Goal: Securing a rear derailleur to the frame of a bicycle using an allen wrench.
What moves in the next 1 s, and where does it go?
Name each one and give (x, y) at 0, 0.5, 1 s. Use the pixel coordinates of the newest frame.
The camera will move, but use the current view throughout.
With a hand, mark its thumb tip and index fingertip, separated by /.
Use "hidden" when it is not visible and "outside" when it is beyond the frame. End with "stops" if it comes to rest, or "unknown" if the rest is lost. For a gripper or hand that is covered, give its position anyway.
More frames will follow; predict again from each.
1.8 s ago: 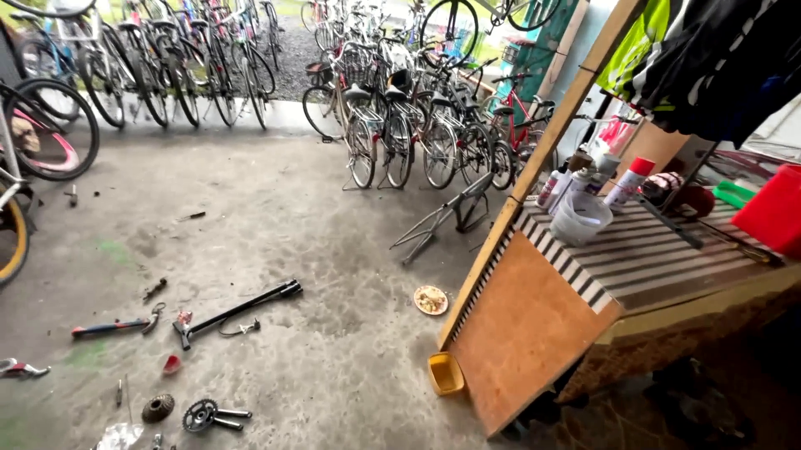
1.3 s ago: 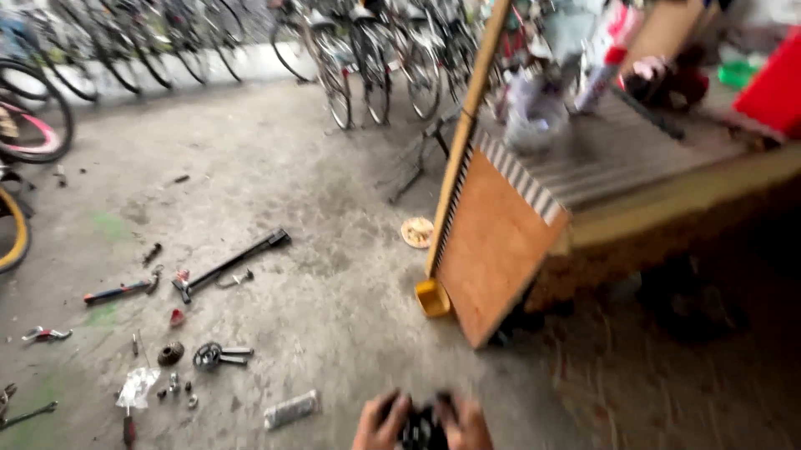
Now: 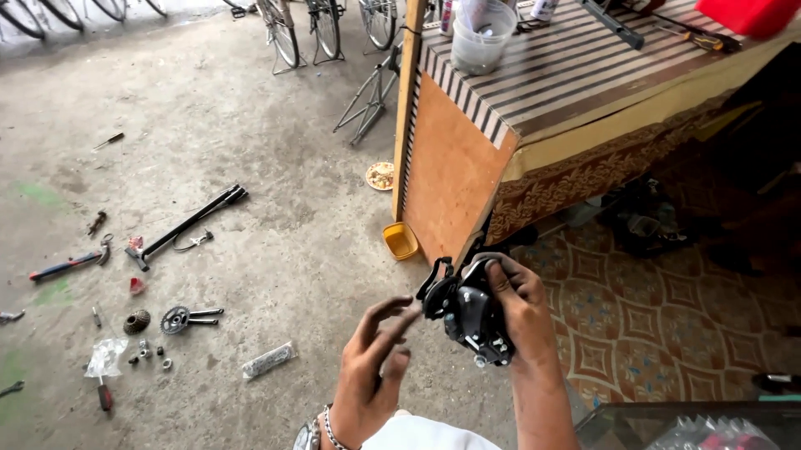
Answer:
black rear derailleur: (473, 312) (492, 310) (503, 306)
left hand: (399, 345)/(420, 313) (455, 360)/(455, 320) (454, 351)/(437, 368)
right hand: (490, 265)/(473, 267) (517, 262)/(493, 259) (526, 260)/(503, 266)

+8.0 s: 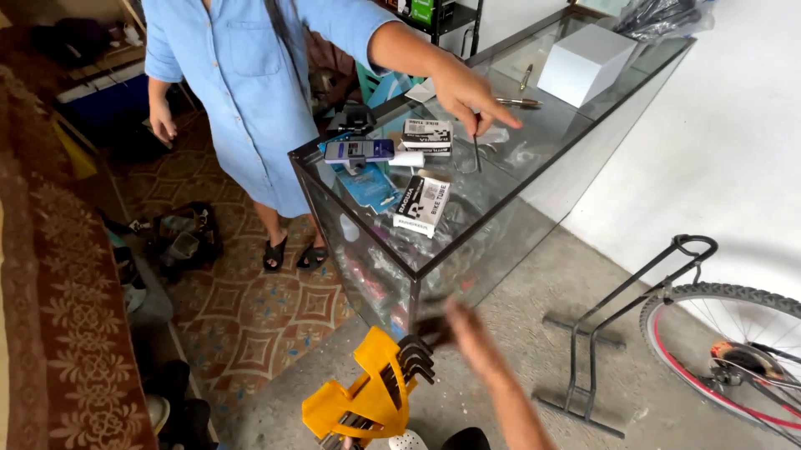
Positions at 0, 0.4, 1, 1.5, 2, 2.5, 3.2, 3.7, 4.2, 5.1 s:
black rear derailleur: hidden (354, 429) outside outside outside outside outside outside outside outside
yellow hex key set: hidden (371, 342) (353, 343) outside outside outside hidden hidden hidden hidden
short dark allen wrench: (477, 150) (465, 166) (463, 343) outside outside outside hidden hidden hidden hidden
right hand: (448, 299)/(413, 308) (470, 160)/(458, 162) (484, 352)/(470, 336) outside outside outside outside outside outside unknown

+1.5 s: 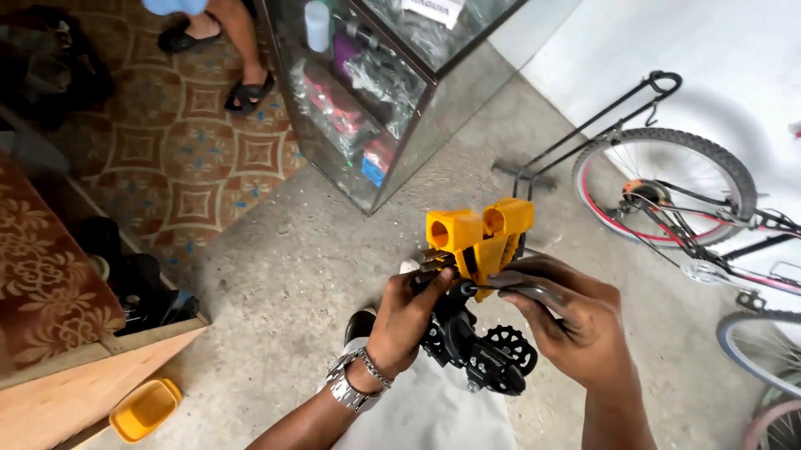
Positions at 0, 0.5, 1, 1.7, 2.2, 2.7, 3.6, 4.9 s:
black rear derailleur: (476, 346) (504, 375) (606, 423) outside outside outside outside outside
yellow hex key set: (479, 243) (516, 271) (662, 341) outside outside outside outside outside
short dark allen wrench: (498, 288) (538, 328) (764, 346) hidden hidden hidden hidden hidden
left hand: (453, 271)/(463, 273) (488, 295)/(494, 310) (606, 345)/(607, 356) outside outside outside outside outside
right hand: (507, 294)/(499, 287) (529, 331)/(517, 321) (703, 363)/(711, 354) outside outside outside outside outside

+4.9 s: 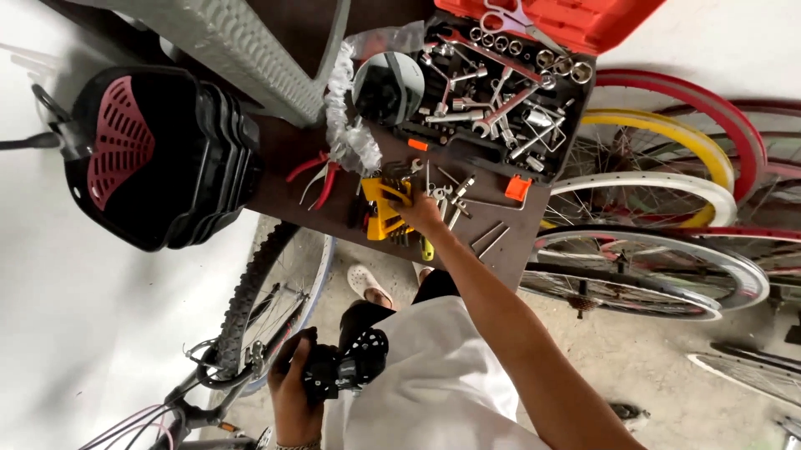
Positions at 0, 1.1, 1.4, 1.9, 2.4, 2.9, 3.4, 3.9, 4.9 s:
black rear derailleur: (340, 364) (408, 311) (418, 303) (434, 309) (423, 312) (397, 312) (382, 320) (383, 318) (406, 318)
short dark allen wrench: hidden (499, 255) (489, 261) (458, 282) (509, 218) (506, 216) (503, 234) stops
long silver allen wrench: (493, 205) (493, 205) (493, 205) (493, 205) (493, 205) (493, 205) (493, 205) (493, 205) (519, 254)
left hand: (306, 340)/(315, 333) (387, 276)/(389, 268) (394, 269)/(398, 265) (414, 278)/(423, 269) (397, 279)/(405, 271) (370, 288)/(376, 284) (352, 295)/(358, 283) (352, 293)/(361, 285) (380, 285)/(386, 279)
right hand: (392, 203)/(405, 186) (495, 245)/(497, 239) (485, 260)/(479, 254) (458, 286)/(450, 283) (504, 229)/(505, 225) (497, 227)/(510, 225) (464, 223)/(467, 218) (490, 223)/(494, 223) (539, 219)/(536, 219)

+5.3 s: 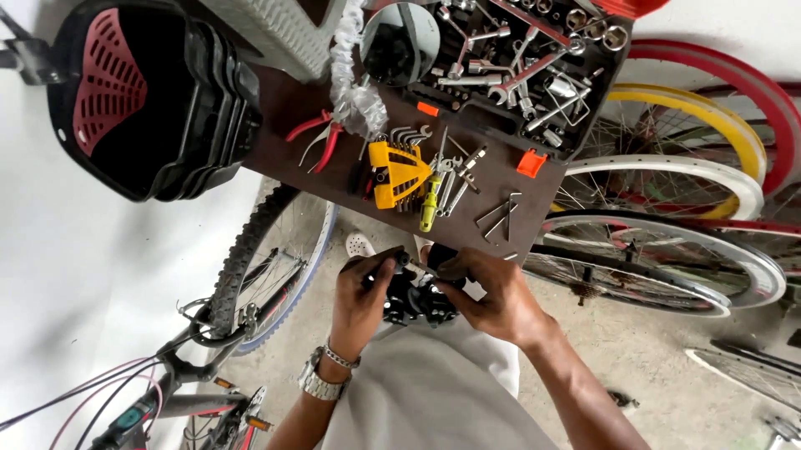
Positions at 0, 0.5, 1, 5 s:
black rear derailleur: (416, 297) (425, 291) (419, 285) outside
long silver allen wrench: (461, 269) (439, 271) (432, 274) hidden
left hand: (391, 260)/(399, 255) (402, 269)/(411, 249) (400, 270)/(409, 251) outside
right hand: (439, 284)/(440, 277) (447, 287)/(458, 283) (439, 288)/(449, 287) unknown

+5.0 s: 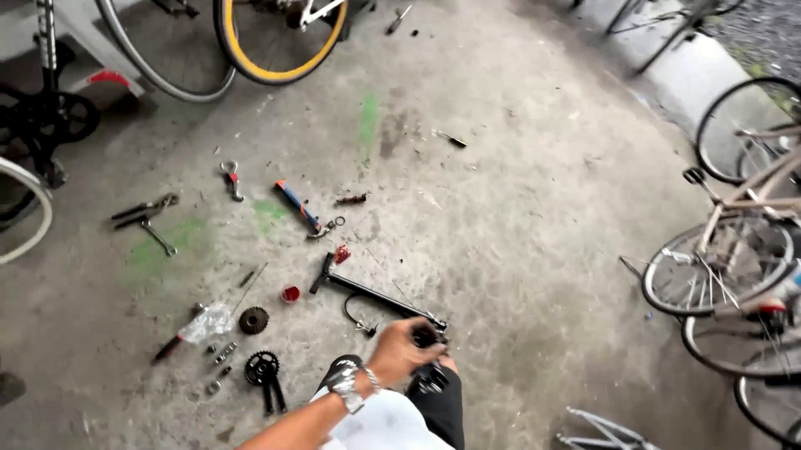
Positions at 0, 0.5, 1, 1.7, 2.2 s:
black rear derailleur: (428, 356) (388, 144) (324, 5) (301, 41) (300, 44)
long silver allen wrench: hidden (558, 232) (451, 49) (327, 59) (309, 49)
left hand: (448, 348)/(440, 342) (387, 135)/(381, 137) outside/(314, 2) (298, 35)/(295, 41) (297, 35)/(295, 34)

